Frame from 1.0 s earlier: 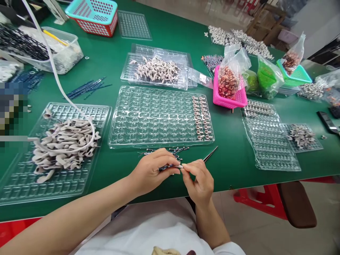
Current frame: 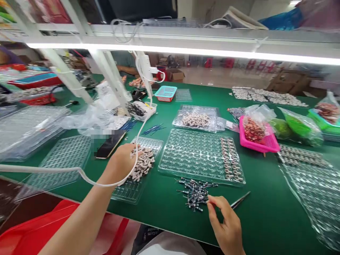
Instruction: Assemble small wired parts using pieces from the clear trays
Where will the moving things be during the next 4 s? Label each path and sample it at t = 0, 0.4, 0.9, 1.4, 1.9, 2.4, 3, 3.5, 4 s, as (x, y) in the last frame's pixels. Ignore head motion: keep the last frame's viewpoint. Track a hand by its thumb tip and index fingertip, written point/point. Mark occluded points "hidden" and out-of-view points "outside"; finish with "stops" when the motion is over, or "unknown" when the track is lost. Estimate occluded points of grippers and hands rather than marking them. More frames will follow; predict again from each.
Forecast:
grey earpiece sleeve: hidden hidden hidden (232, 174) (205, 184) (201, 184) (199, 181) (202, 196) (203, 191)
small dark wired component: hidden hidden hidden hidden hidden (213, 193) (208, 200) stops
left hand: (143, 152)/(140, 148) (208, 151)/(208, 150) (233, 182)/(228, 180) (235, 174)/(230, 177) (207, 183)/(205, 185) (205, 180)/(202, 187) (202, 178)/(203, 186) (207, 198)/(203, 204) (208, 193)/(202, 200)
right hand: (211, 207)/(208, 200) (212, 207)/(208, 201) (212, 210)/(209, 204) (214, 211)/(211, 204) (225, 196)/(220, 191) (218, 195)/(215, 193) (215, 205)/(211, 204) (213, 206)/(208, 201) (212, 204)/(211, 200)

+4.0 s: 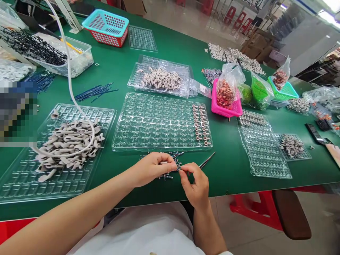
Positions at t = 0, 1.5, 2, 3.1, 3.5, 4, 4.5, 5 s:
grey earpiece sleeve: (173, 164) (173, 167) (167, 161) (174, 162) (176, 164) (177, 168) (179, 169) (180, 171)
left hand: (178, 165)/(172, 172) (179, 167)/(173, 172) (173, 166)/(172, 164) (177, 165)/(181, 160) (175, 164)/(181, 160) (176, 167)/(183, 165) (178, 169)/(188, 165) (178, 170)/(188, 167)

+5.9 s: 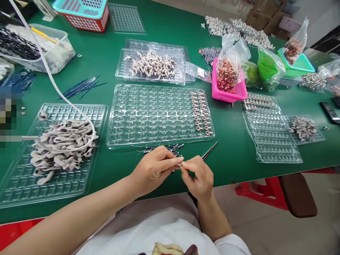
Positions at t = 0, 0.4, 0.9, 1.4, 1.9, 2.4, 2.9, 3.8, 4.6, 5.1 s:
grey earpiece sleeve: (180, 164) (178, 162) (60, 141) hidden hidden hidden hidden hidden hidden hidden
grey earpiece sleeve: hidden hidden hidden hidden (202, 132) (185, 141) (171, 149) (173, 165) (174, 161) (173, 161)
left hand: (175, 162)/(186, 160) (178, 163)/(186, 158) (69, 142)/(68, 135) (181, 125)/(181, 123) (201, 129)/(198, 132) (187, 143)/(182, 144) (174, 145)/(172, 155) (178, 168)/(175, 173) (180, 161)/(174, 167) (179, 162)/(173, 167)
right hand: (183, 167)/(182, 166) (185, 170)/(183, 162) (188, 167)/(183, 162) (187, 170)/(182, 167) (185, 171)/(180, 169) (198, 167)/(195, 165) (185, 165)/(182, 167) stops

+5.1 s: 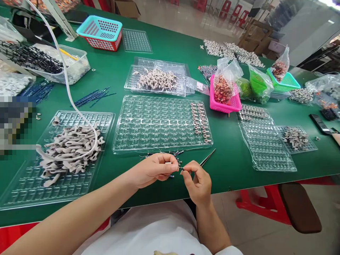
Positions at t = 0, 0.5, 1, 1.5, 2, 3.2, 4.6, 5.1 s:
grey earpiece sleeve: (174, 165) (172, 166) (171, 161) (176, 161) (177, 161) (177, 161) (179, 166) (182, 168)
small dark wired component: (181, 168) (181, 169) (184, 164) (186, 162) (186, 162) (185, 163) (182, 167) hidden
left hand: (179, 166)/(174, 170) (180, 167)/(174, 172) (177, 162)/(176, 162) (180, 161)/(180, 159) (181, 162)/(181, 160) (180, 163)/(180, 159) (179, 165)/(182, 162) (180, 169)/(184, 167)
right hand: (185, 172)/(183, 173) (185, 174)/(184, 174) (190, 170)/(188, 170) (191, 169)/(189, 169) (190, 168)/(188, 169) (189, 168)/(188, 169) (184, 171)/(182, 170) (186, 173)/(185, 170)

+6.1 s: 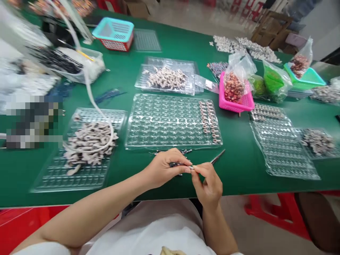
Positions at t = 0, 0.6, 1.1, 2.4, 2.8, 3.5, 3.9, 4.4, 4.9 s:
grey earpiece sleeve: (191, 168) (86, 130) hidden hidden hidden hidden hidden hidden hidden
grey earpiece sleeve: hidden hidden hidden (175, 149) (175, 149) (179, 163) (180, 164) (181, 167) (181, 169)
left hand: (192, 169)/(194, 167) (95, 131)/(95, 125) (208, 132)/(205, 132) (178, 146)/(178, 153) (177, 153)/(183, 148) (183, 163)/(178, 170) (186, 164)/(181, 170) (184, 166)/(180, 170) (185, 173)/(180, 174)

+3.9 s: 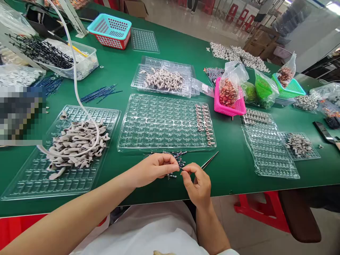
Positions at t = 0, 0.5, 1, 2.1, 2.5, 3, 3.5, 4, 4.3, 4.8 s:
small dark wired component: (181, 169) (182, 170) (181, 172) (187, 164) (187, 165) (185, 166) (181, 171) (180, 170) hidden hidden
left hand: (181, 166)/(175, 172) (179, 169)/(175, 172) (180, 175)/(174, 176) (177, 163)/(180, 157) (178, 160)/(177, 165) (179, 160)/(177, 167) (179, 164)/(176, 172) (178, 162)/(176, 172) (180, 163)/(177, 172) (181, 169)/(181, 169)
right hand: (185, 173)/(183, 173) (187, 174)/(185, 174) (186, 176)/(184, 176) (192, 170)/(190, 170) (192, 170)/(190, 170) (190, 171)/(188, 171) (184, 173)/(182, 176) (183, 174)/(180, 174) (182, 174)/(180, 170) (185, 174)/(184, 170)

